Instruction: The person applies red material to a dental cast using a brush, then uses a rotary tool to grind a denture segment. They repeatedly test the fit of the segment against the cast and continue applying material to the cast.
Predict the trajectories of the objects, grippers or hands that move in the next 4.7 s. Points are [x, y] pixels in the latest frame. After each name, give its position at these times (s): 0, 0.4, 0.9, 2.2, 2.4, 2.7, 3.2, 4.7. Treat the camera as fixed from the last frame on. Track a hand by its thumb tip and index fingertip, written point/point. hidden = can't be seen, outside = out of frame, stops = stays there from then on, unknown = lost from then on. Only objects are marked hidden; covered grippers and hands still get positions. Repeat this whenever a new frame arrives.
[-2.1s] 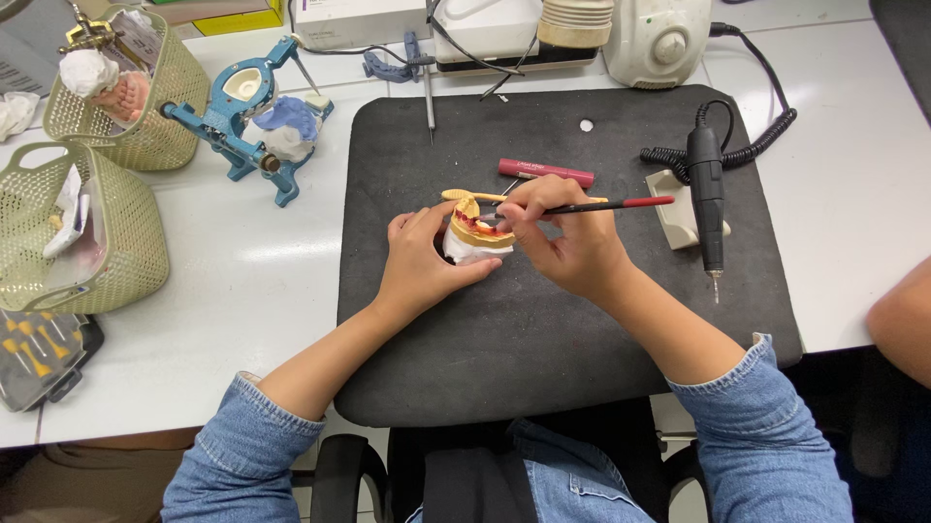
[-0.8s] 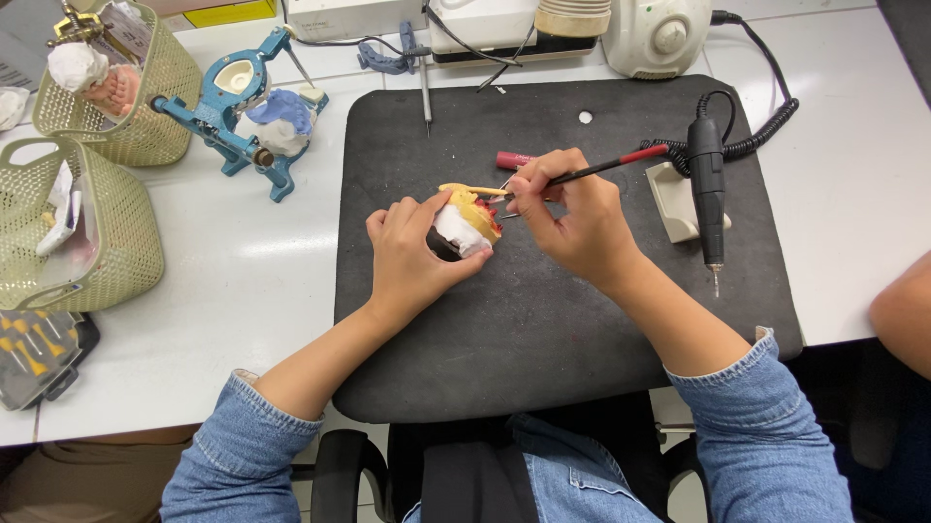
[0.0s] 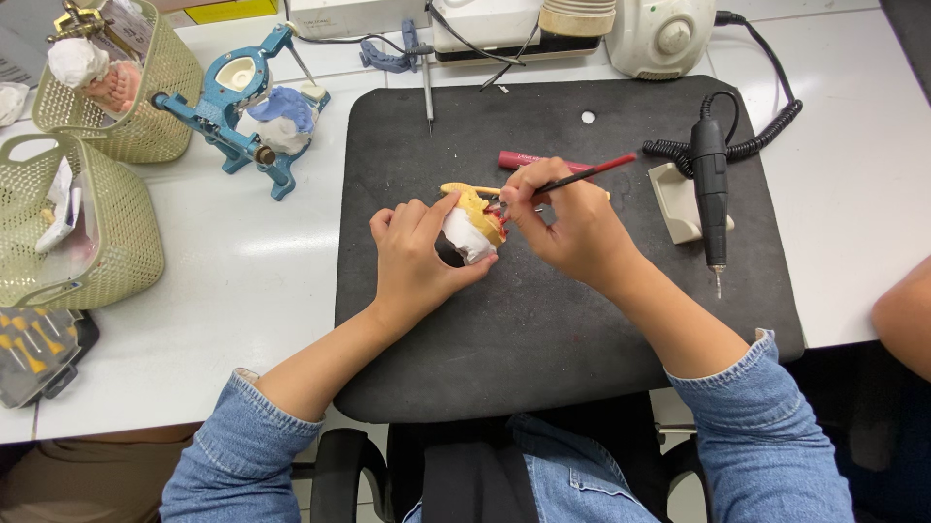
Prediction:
yellow dental cast on white plaster base: [471, 227] [475, 228] [478, 229] [470, 230] [465, 227] [448, 235] [448, 260] [452, 263]
thin red and black paintbrush: [561, 182] [588, 144] [581, 121] [610, 156] [578, 188] [555, 218] [555, 233] [562, 240]
left hand: [493, 262]/[455, 197] [492, 263]/[461, 196] [493, 264]/[463, 196] [492, 262]/[466, 196] [470, 258]/[460, 185] [413, 191]/[467, 193] [439, 211]/[479, 216] [447, 218]/[485, 224]
right hand: [509, 196]/[527, 187] [526, 169]/[546, 159] [525, 150]/[551, 147] [545, 159]/[572, 148] [536, 178]/[550, 162] [503, 211]/[504, 199] [498, 232]/[500, 221] [498, 241]/[503, 230]

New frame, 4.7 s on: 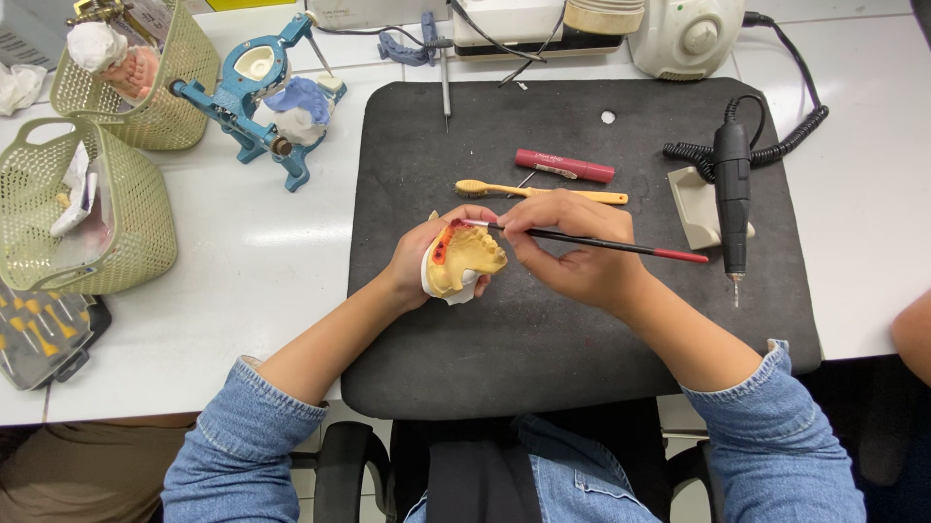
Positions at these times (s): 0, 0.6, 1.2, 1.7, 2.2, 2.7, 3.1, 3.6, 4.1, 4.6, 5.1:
yellow dental cast on white plaster base: [461, 260] [437, 212] [388, 152] [427, 183] [434, 188] [435, 187] [439, 187] [446, 193] [445, 191] [441, 205] [423, 199]
thin red and black paintbrush: [582, 240] [576, 167] [508, 173] stops
ivory denture segment: hidden hidden [406, 241] [440, 183] [436, 187] [428, 182] [439, 181] [447, 195] [445, 176] [444, 223] [428, 208]
left hand: [458, 214]/[495, 221] [376, 174]/[449, 180] [414, 183]/[381, 137] [443, 217]/[389, 139] [450, 224]/[398, 145] [457, 225]/[397, 146] [458, 227]/[402, 148] [457, 228]/[413, 154] [466, 224]/[418, 160] [444, 257]/[419, 151] [413, 502]/[413, 485]
right hand: [510, 239]/[516, 228] [570, 191]/[585, 166] [435, 256]/[417, 239] [471, 199]/[457, 177] [467, 202]/[451, 181] [465, 213]/[434, 172] [465, 203]/[452, 183] [459, 208]/[454, 189] [449, 226]/[439, 150] [553, 300]/[534, 272] [578, 454]/[572, 406]

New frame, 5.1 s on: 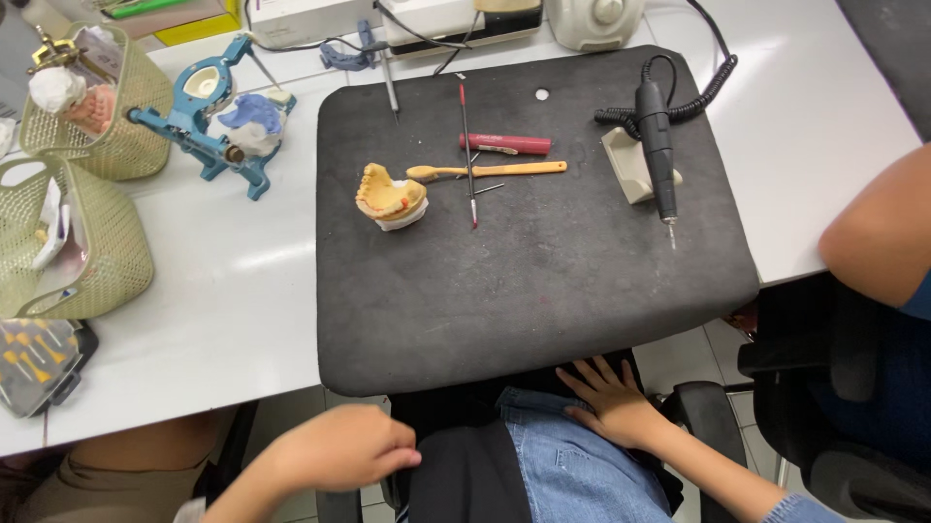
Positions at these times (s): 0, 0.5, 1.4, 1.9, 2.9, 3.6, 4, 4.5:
left hand: [407, 460]/[407, 448] [367, 440]/[322, 410] unknown
right hand: [567, 414]/[559, 372] [663, 438]/[667, 396] [646, 336]/[644, 316] [652, 361]/[662, 337] [523, 372]/[530, 342] [475, 310]/[482, 313] [492, 396]/[474, 400] [543, 321]/[550, 295]

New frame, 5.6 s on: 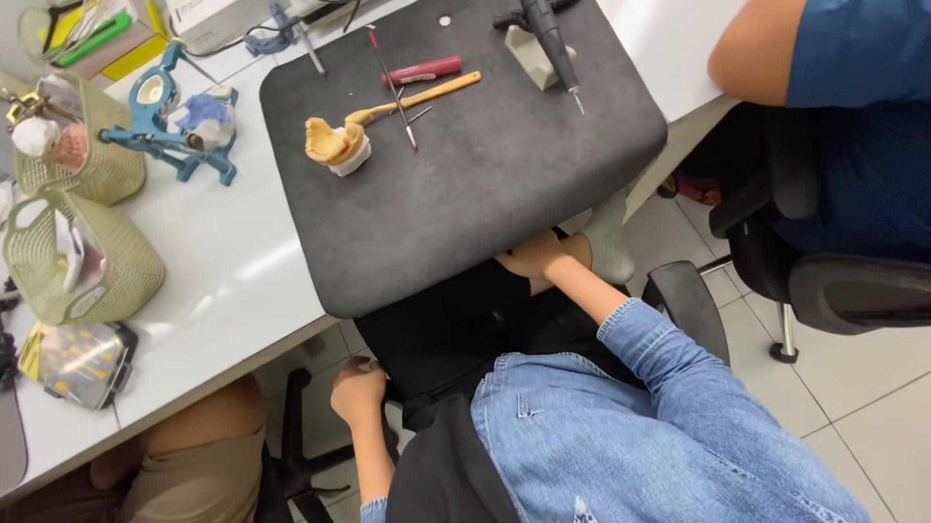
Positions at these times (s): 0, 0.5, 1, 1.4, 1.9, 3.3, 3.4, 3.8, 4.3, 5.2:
yellow dental cast on white plaster base: [336, 147] [336, 147] [336, 147] [343, 149] [366, 112] [380, 122] [381, 123] [388, 121] [383, 118] [380, 116]
ivory denture segment: [340, 153] [340, 153] [340, 153] [349, 148] [372, 99] [388, 97] [390, 98] [381, 92] [389, 92] [391, 90]
left hand: [370, 370]/[366, 370] [272, 383]/[272, 372] [382, 196]/[290, 127] [373, 158]/[315, 117] [392, 115]/[319, 79] [401, 123]/[340, 73] [405, 124]/[345, 76] [398, 122]/[357, 84] [406, 118]/[350, 72] [402, 118]/[346, 70]
right hand: [490, 259]/[495, 233] [508, 251]/[513, 240] [525, 215]/[516, 220] [379, 68]/[396, 80] [383, 68]/[367, 67] [399, 97]/[391, 90] [400, 98]/[392, 90] [403, 86]/[391, 79] [401, 94]/[389, 84] [404, 91]/[396, 83]

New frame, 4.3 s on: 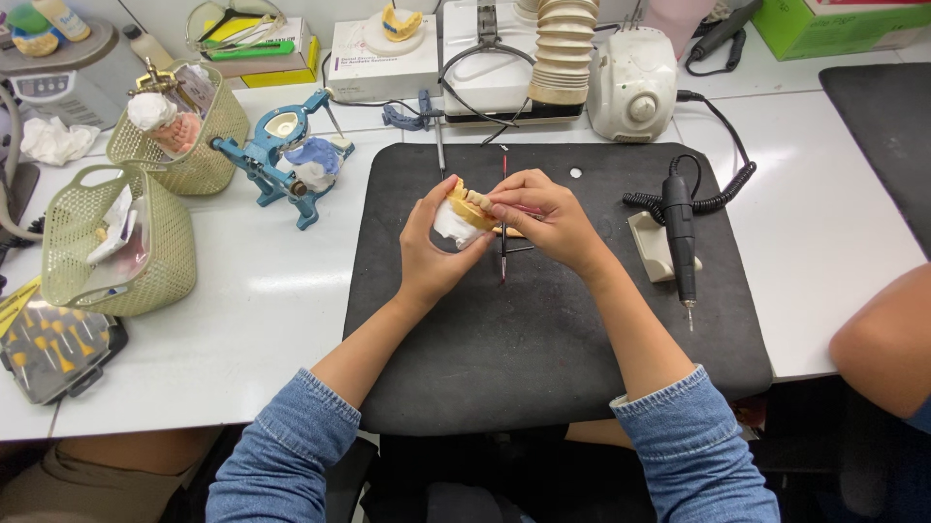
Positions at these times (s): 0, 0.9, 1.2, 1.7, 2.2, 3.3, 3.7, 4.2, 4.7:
yellow dental cast on white plaster base: [461, 218] [449, 214] [452, 209] [452, 209] [452, 213] [431, 195] [451, 212] stops
ivory denture segment: [479, 200] [472, 196] [471, 193] [472, 196] [473, 201] [530, 179] [482, 203] [490, 203] [492, 234]
left hand: [489, 235]/[452, 176] [484, 234]/[450, 174] [483, 233]/[449, 173] [482, 234]/[448, 174] [480, 234]/[452, 174] [457, 212]/[416, 162] [462, 221]/[446, 186] [479, 233]/[451, 189] [479, 231]/[451, 191]
right hand: [494, 214]/[484, 198] [496, 210]/[492, 198] [498, 211]/[486, 195] [497, 212]/[489, 196] [489, 219]/[486, 204] [549, 182]/[535, 178] [497, 219]/[493, 210] [502, 218]/[498, 214] [499, 221]/[498, 217]

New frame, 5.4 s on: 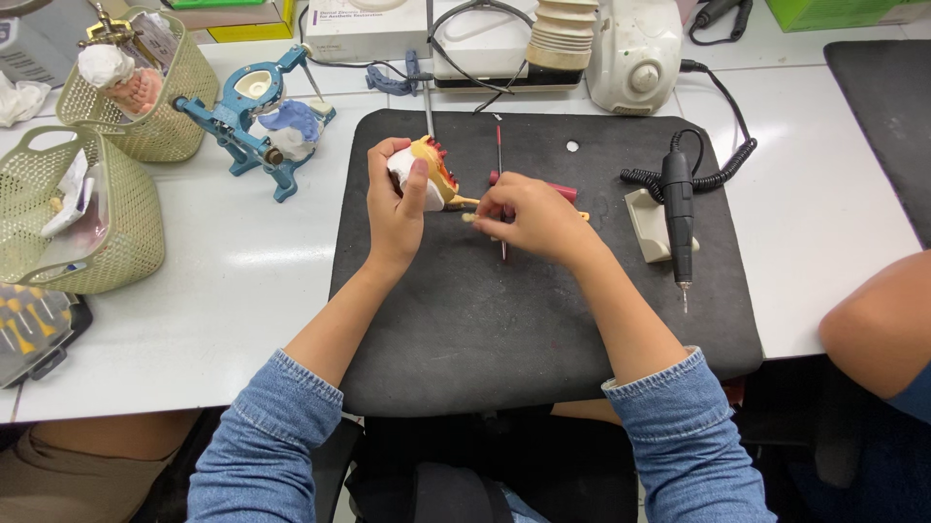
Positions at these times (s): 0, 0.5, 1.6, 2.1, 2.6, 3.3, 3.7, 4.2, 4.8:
yellow dental cast on white plaster base: [422, 173] [433, 184] [445, 176] [443, 179] [442, 190] [420, 201] [417, 195] [407, 174] [394, 182]
ivory denture segment: [473, 216] [493, 177] [478, 165] [472, 170] [466, 171] [449, 224] [435, 230] hidden hidden
left hand: [420, 163]/[409, 146] [424, 163]/[424, 155] [465, 193]/[437, 154] [465, 192]/[440, 155] [448, 177]/[437, 157] [437, 236]/[423, 172] [435, 227]/[426, 138] [432, 209]/[408, 118] [423, 197]/[393, 148]
right hand: [476, 231]/[482, 218] [494, 181]/[507, 164] [491, 181]/[483, 179] [487, 190]/[479, 186] [479, 194]/[472, 183] [489, 183]/[483, 162] [487, 190]/[481, 167] [486, 197]/[480, 174] [487, 202]/[480, 182]

